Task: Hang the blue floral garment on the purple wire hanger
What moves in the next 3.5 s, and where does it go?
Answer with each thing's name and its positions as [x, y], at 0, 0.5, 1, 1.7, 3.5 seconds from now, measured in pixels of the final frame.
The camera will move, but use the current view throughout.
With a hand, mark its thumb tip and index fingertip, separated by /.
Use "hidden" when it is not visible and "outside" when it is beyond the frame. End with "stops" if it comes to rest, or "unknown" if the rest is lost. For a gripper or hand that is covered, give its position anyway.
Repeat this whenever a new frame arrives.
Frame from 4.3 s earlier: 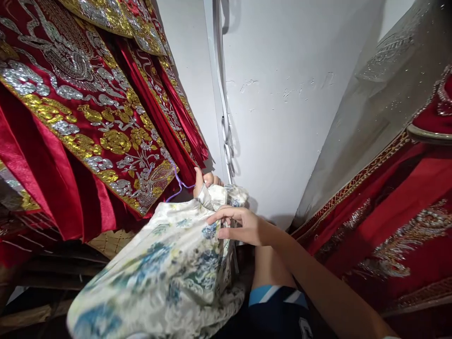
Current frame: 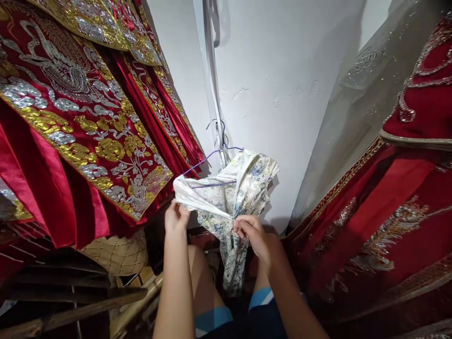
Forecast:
blue floral garment: [233, 200] [249, 236] [246, 261] [224, 223] [236, 210]
left hand: [180, 198]/[187, 197] [215, 223]/[221, 226] [236, 241]/[239, 233] [178, 204]/[184, 204] [178, 181]/[177, 174]
right hand: [238, 225]/[237, 235] [257, 238]/[262, 255] [243, 238]/[243, 236] [250, 181]/[254, 186] unknown

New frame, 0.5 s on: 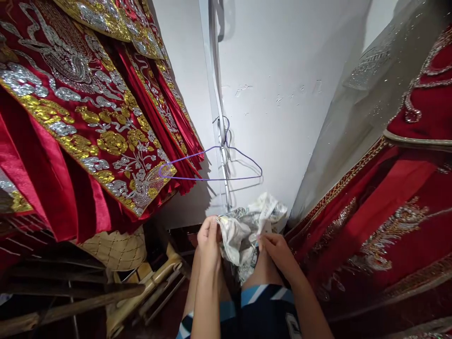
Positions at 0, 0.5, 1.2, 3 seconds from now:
blue floral garment: [249, 233] [246, 256] [223, 219] [236, 206]
purple wire hanger: [218, 163] [218, 163] [218, 163] [228, 156]
left hand: [215, 218]/[221, 222] [236, 236]/[238, 229] [177, 199]/[184, 200] [178, 177]/[177, 169]
right hand: [257, 235]/[261, 251] [243, 233]/[243, 232] [250, 178]/[254, 183] unknown

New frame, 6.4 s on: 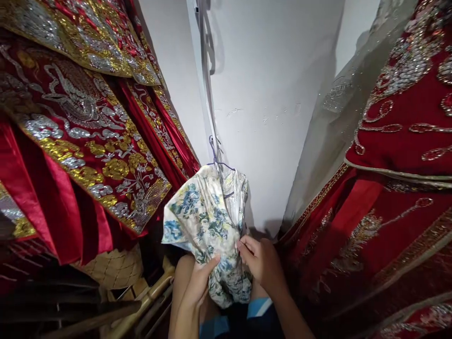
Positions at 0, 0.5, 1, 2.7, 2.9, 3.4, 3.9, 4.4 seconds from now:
blue floral garment: [210, 231] [225, 219] [216, 214] [231, 208] [232, 208] [231, 237] [240, 243] [213, 235]
right hand: [237, 241]/[245, 257] [231, 260]/[237, 274] [231, 223]/[229, 230] [235, 225]/[236, 235] [242, 231]/[243, 242] [237, 232]/[234, 222] [236, 218]/[241, 220] [236, 193]/[235, 195]

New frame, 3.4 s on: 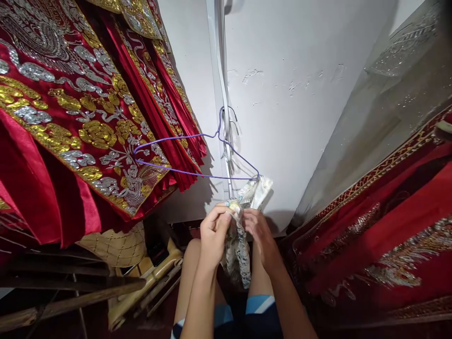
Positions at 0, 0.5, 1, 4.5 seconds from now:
blue floral garment: [240, 229] [250, 236] [219, 224] [233, 201]
purple wire hanger: [208, 154] [208, 154] [208, 154] [244, 141]
left hand: [230, 213]/[234, 216] [242, 258]/[244, 247] [185, 208]/[183, 205] [171, 199]/[198, 193]
right hand: [247, 223]/[243, 212] [248, 207]/[253, 210] [248, 179]/[246, 181] [311, 154]/[309, 165]

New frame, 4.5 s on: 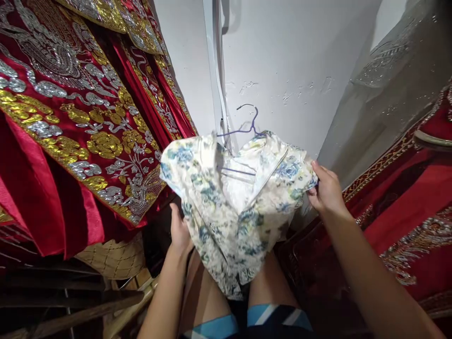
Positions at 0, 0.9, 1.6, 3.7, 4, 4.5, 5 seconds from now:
blue floral garment: [234, 207] [221, 209] [224, 200] [246, 250] [253, 267] [218, 231] [228, 221]
purple wire hanger: [244, 149] [233, 166] [233, 166] [221, 165] stops
left hand: [174, 206]/[200, 199] [235, 247]/[227, 231] [244, 244]/[247, 246] [252, 240]/[255, 230] [244, 260]/[239, 273] [181, 213]/[186, 211] [195, 179]/[199, 185]
right hand: [307, 160]/[306, 170] [242, 238]/[246, 255] [245, 236]/[247, 251] [249, 239]/[238, 239] [251, 240]/[257, 240] [237, 177]/[235, 183] [248, 193]/[261, 202]

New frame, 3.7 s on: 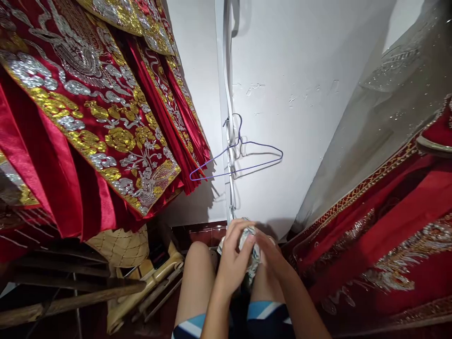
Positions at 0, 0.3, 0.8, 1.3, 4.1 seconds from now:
blue floral garment: [246, 245] [252, 261] [220, 226] [230, 216] [223, 218]
purple wire hanger: [237, 159] [237, 159] [237, 159] [237, 159] [231, 166]
left hand: [252, 234]/[256, 226] [244, 254]/[238, 267] [185, 207]/[190, 205] [201, 174]/[204, 180] [222, 237]/[223, 231]
right hand: [250, 234]/[238, 235] [252, 235]/[257, 235] [240, 175]/[238, 181] [251, 190]/[262, 200] [252, 234]/[252, 233]

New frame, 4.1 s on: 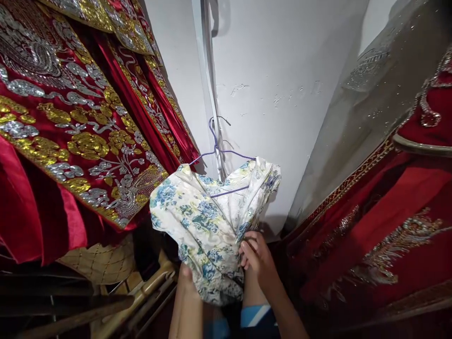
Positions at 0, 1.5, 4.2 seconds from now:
blue floral garment: [212, 224] [214, 207] [233, 250]
purple wire hanger: [219, 169] [219, 158] [223, 167]
left hand: [212, 245]/[213, 238] [227, 249]/[228, 258] [222, 251]/[218, 260]
right hand: [242, 240]/[243, 238] [225, 172]/[221, 178] [250, 199]/[242, 192]

